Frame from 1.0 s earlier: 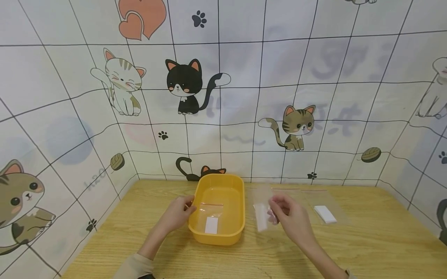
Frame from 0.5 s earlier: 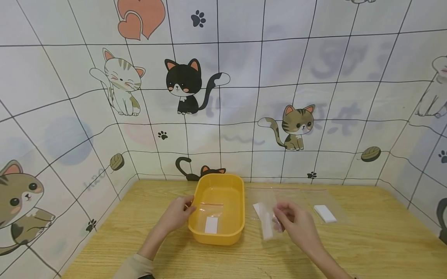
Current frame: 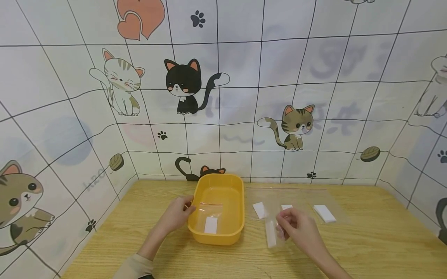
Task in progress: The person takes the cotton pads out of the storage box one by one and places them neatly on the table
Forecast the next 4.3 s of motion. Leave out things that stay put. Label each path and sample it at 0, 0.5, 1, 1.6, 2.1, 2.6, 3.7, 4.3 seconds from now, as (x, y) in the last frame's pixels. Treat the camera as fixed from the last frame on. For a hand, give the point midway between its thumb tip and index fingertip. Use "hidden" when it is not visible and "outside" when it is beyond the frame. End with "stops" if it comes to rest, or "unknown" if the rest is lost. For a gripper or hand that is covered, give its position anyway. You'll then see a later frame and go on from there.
clear zip bag with white cotton pad: (274, 229) (273, 234) (272, 240) stops
right hand: (280, 218) (281, 223) (284, 229) (290, 236) (292, 240) (291, 240) (289, 220) (278, 209)

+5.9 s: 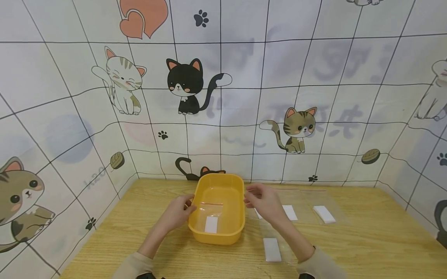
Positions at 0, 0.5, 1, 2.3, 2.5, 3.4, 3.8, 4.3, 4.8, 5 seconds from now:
clear zip bag with white cotton pad: (211, 219) (211, 219) (211, 219) (209, 219) (208, 218) (207, 217) (207, 215) (210, 209) (212, 208) (215, 208)
right hand: (248, 192) (237, 193) (229, 198) (221, 212) (220, 212) (217, 214) (214, 209) (217, 202) (222, 200) (224, 201)

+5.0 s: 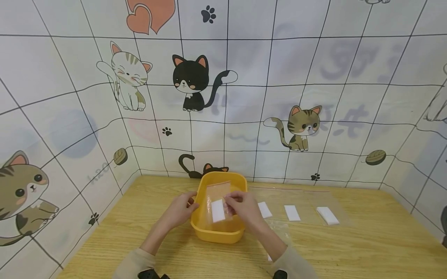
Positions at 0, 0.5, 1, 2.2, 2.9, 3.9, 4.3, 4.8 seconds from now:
clear zip bag with white cotton pad: (219, 205) (223, 204) (234, 201) (255, 205) (278, 211) (300, 219) (308, 223) (313, 230)
right hand: (228, 198) (232, 199) (244, 195) (266, 196) (288, 202) (309, 214) (316, 218) (320, 224)

